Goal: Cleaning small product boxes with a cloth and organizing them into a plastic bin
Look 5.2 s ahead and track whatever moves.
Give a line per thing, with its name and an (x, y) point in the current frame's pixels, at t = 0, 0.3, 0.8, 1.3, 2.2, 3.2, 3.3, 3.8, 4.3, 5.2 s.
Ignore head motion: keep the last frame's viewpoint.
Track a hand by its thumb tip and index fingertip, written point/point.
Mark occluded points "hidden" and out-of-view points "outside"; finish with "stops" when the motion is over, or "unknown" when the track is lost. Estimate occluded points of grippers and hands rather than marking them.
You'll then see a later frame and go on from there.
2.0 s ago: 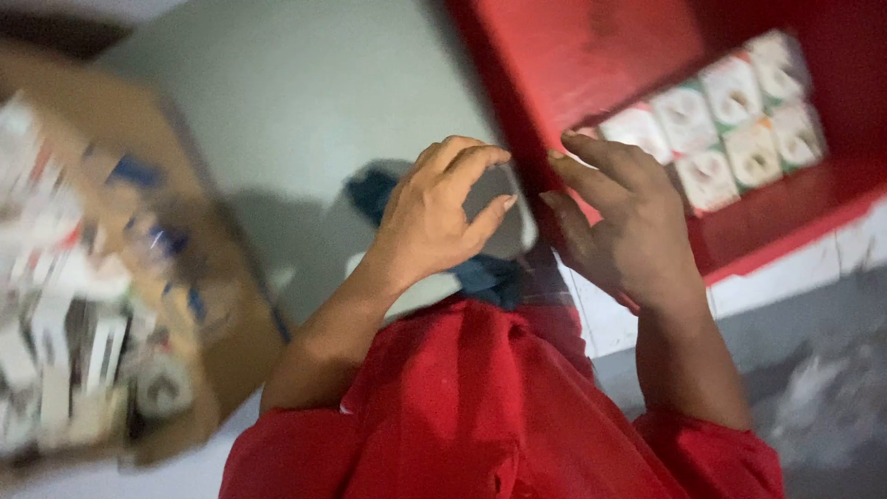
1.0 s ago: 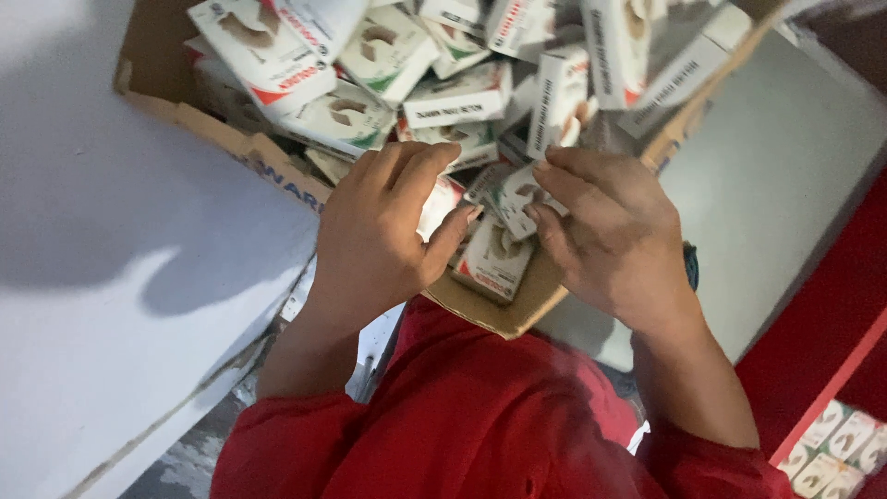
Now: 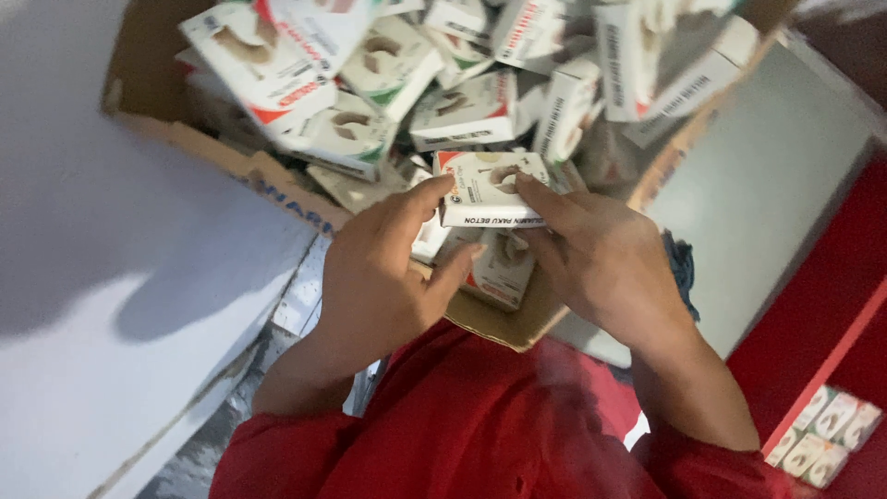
small white Golden cable clip box: (493, 189) (599, 224) (730, 317) (654, 282) (648, 272) (661, 276) (663, 275) stops
dark blue cloth: (679, 272) (679, 272) (679, 272) (679, 272) (661, 294) (679, 281) (687, 281) (686, 282) (678, 292) (667, 263)
left hand: (472, 249)/(450, 182) (603, 329)/(594, 258) (724, 386)/(756, 322) (642, 314)/(678, 252) (625, 301)/(670, 249) (643, 295)/(693, 249) (641, 296)/(695, 249) (642, 298)/(689, 248) (634, 292)/(685, 245) (629, 290)/(682, 245)
right hand: (528, 234)/(523, 180) (644, 284)/(663, 248) (764, 378)/(796, 363) (675, 323)/(752, 299) (641, 313)/(654, 295) (659, 302)/(680, 278) (673, 296)/(695, 275) (677, 300)/(695, 282) (650, 300)/(671, 282) (645, 283)/(662, 258)

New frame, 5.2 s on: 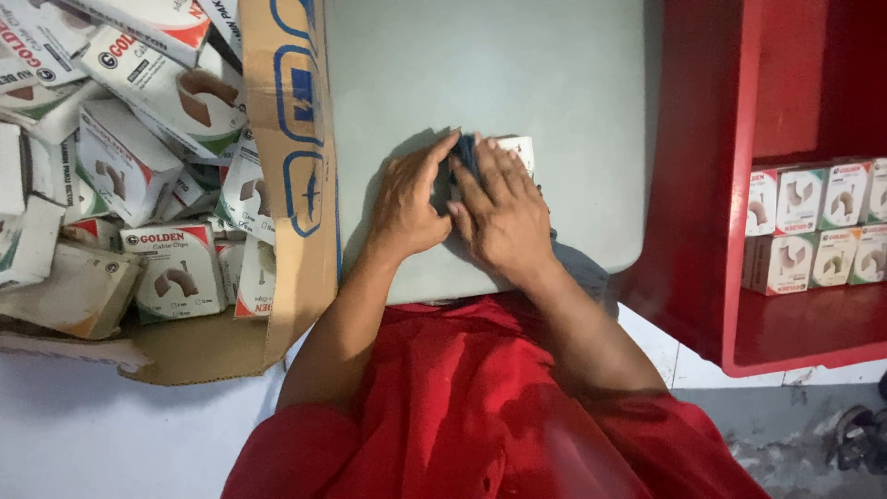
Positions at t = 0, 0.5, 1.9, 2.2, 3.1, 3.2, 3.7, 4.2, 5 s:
dark blue cloth: (471, 159) (492, 144) (497, 169) (515, 157) (521, 181) (515, 161) (527, 195) (538, 199) (531, 189)
left hand: (459, 210)/(454, 133) (457, 212)/(455, 137) (465, 214)/(458, 133) (467, 208)/(461, 133) (476, 203)/(459, 130) (471, 202)/(459, 129) (453, 209)/(451, 126) (453, 209)/(456, 128) (470, 200)/(458, 128)
right hand: (449, 198)/(448, 160) (450, 184)/(471, 146) (467, 210)/(478, 158) (496, 172)/(503, 130) (502, 206)/(508, 167) (502, 184)/(511, 140) (472, 215)/(459, 179) (455, 210)/(448, 168) (491, 201)/(505, 154)

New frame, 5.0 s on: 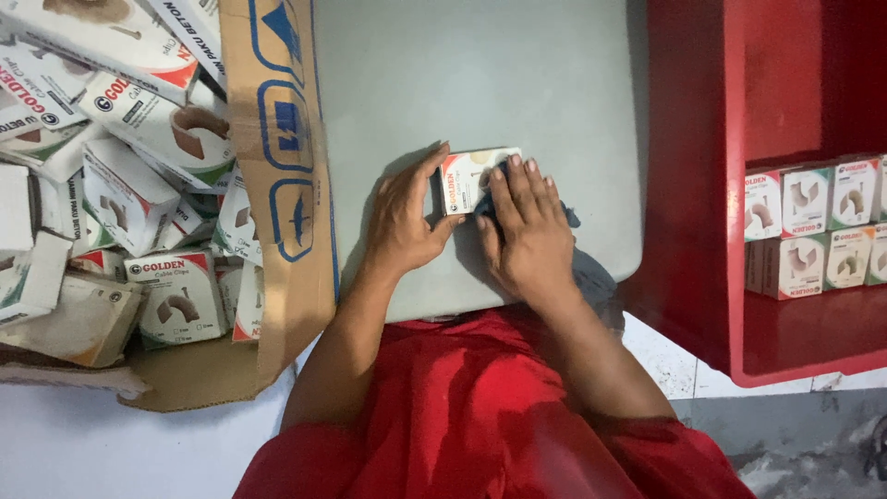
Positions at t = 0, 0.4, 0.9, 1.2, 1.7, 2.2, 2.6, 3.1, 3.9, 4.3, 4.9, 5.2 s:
small white Golden cable clip box: (480, 180) (476, 179) (477, 168) (472, 169) (474, 165) (472, 170) (482, 169) (470, 177) (457, 181) (466, 176) stops
dark blue cloth: (521, 204) (518, 192) (518, 190) (511, 170) (507, 190) (506, 188) (513, 190) (499, 159) (520, 152) (508, 156) (519, 182) (499, 164)
left hand: (462, 217)/(444, 148) (455, 216)/(442, 144) (453, 206)/(438, 138) (452, 203)/(442, 140) (450, 207)/(441, 140) (445, 208)/(440, 140) (465, 208)/(445, 148) (462, 200)/(453, 156) (450, 193)/(452, 161) (460, 198)/(428, 136) (462, 211)/(445, 145) (467, 215)/(446, 149)
right hand: (482, 218)/(493, 171) (467, 209)/(493, 155) (468, 204)/(494, 149) (457, 180)/(485, 126) (435, 199)/(459, 139) (433, 198)/(460, 138) (497, 211)/(487, 175) (500, 162)/(506, 127) (462, 207)/(457, 170) (506, 168)/(502, 140) (487, 226)/(474, 207) (496, 184)/(502, 146)

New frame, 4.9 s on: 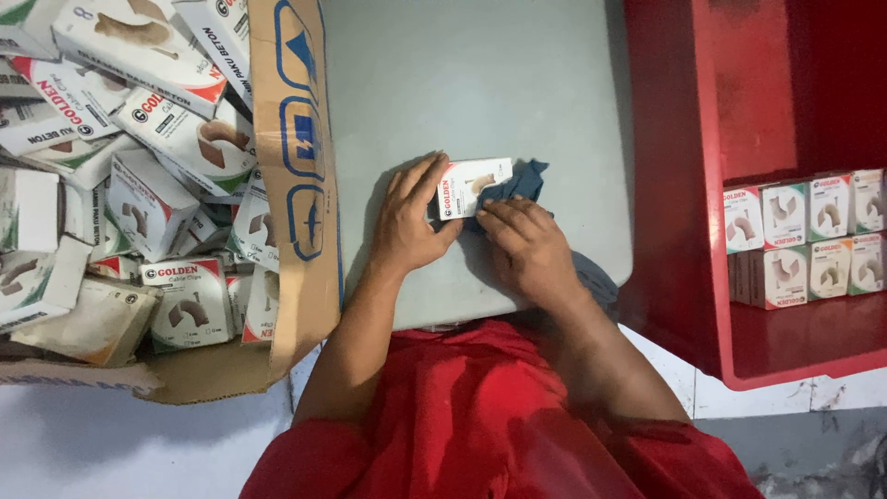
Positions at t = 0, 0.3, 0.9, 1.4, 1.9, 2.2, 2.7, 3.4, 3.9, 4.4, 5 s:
dark blue cloth: (516, 190) (497, 174) (460, 176) (459, 192) (485, 169) (506, 172) (509, 167) (513, 214) (516, 215) (522, 211) (509, 165)
left hand: (462, 218)/(447, 156) (467, 222)/(447, 160) (455, 224)/(435, 150) (453, 228)/(438, 155) (447, 228)/(442, 167) (459, 225)/(444, 168) (459, 222)/(446, 162) (456, 223)/(445, 158) (450, 222)/(437, 156) (453, 225)/(440, 155) (458, 223)/(440, 159)
right hand: (486, 231)/(474, 213) (494, 193)/(499, 157) (445, 221)/(449, 176) (428, 237)/(439, 179) (434, 223)/(462, 163) (473, 206)/(507, 156) (466, 201)/(503, 149) (437, 234)/(446, 180) (423, 248)/(437, 181) (432, 228)/(456, 163) (479, 193)/(504, 149)

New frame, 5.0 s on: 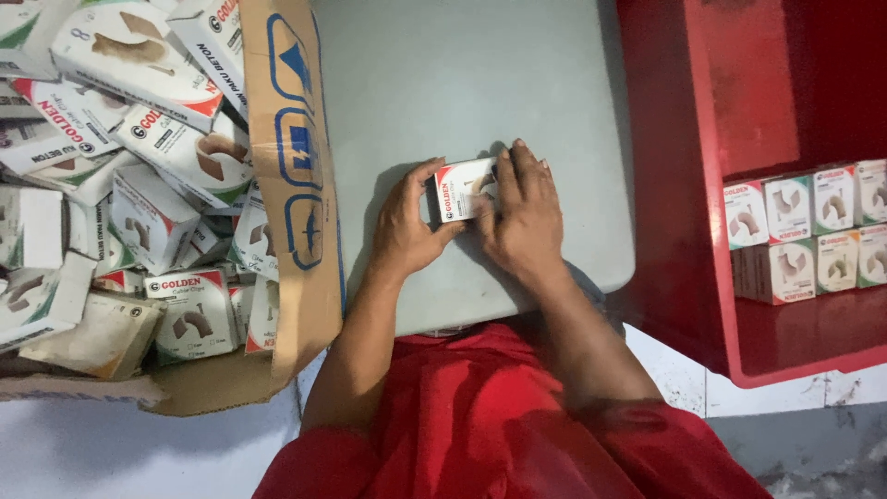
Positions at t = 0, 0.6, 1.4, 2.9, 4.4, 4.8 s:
small white Golden cable clip box: (471, 189) (471, 194) (473, 191) (479, 192) (472, 195) (487, 202)
dark blue cloth: (507, 169) (494, 179) (500, 174) (498, 197) (520, 182) (447, 211)
left hand: (458, 228)/(439, 165) (456, 232)/(442, 164) (462, 230)/(442, 168) (462, 233)/(447, 168) (452, 206)/(452, 177) (461, 215)/(457, 192)
right hand: (478, 198)/(502, 154) (435, 230)/(468, 170) (455, 223)/(483, 165) (451, 239)/(482, 188) (501, 210)/(512, 175) (445, 237)/(420, 220)

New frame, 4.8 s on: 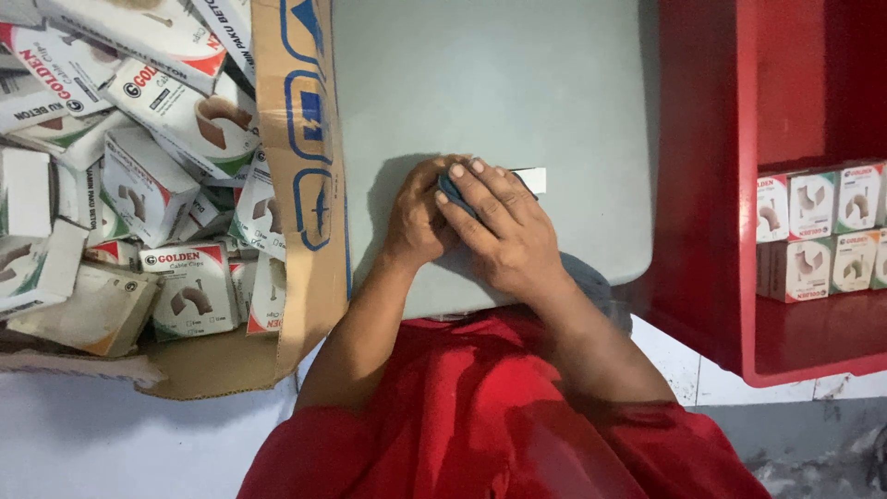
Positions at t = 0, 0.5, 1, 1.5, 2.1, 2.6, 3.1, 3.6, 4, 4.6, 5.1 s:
small white Golden cable clip box: (506, 183) (494, 187) (486, 180) (488, 174) (490, 184) (490, 187) (481, 187) (470, 187) (493, 184) (492, 185) (476, 187)
dark blue cloth: (463, 191) (515, 172) (536, 173) (519, 178) (525, 177) (534, 180) (475, 207) (514, 176) (539, 193) (528, 202) (519, 192)
left hand: (477, 196)/(474, 171) (474, 201)/(473, 171) (475, 195)/(458, 173) (469, 192)/(467, 166) (467, 197)/(476, 165) (467, 199)/(460, 172) (463, 204)/(461, 190) (465, 195)/(456, 154) (472, 194)/(463, 156) (471, 194)/(471, 167) (469, 200)/(459, 167)
right hand: (459, 219)/(434, 200) (487, 215)/(495, 174) (530, 205)/(532, 161) (526, 198)/(531, 165) (498, 203)/(492, 170) (523, 243)/(536, 174) (467, 242)/(452, 196) (476, 215)/(460, 192) (530, 226)/(536, 172) (542, 205)/(534, 180) (529, 208)/(516, 178)

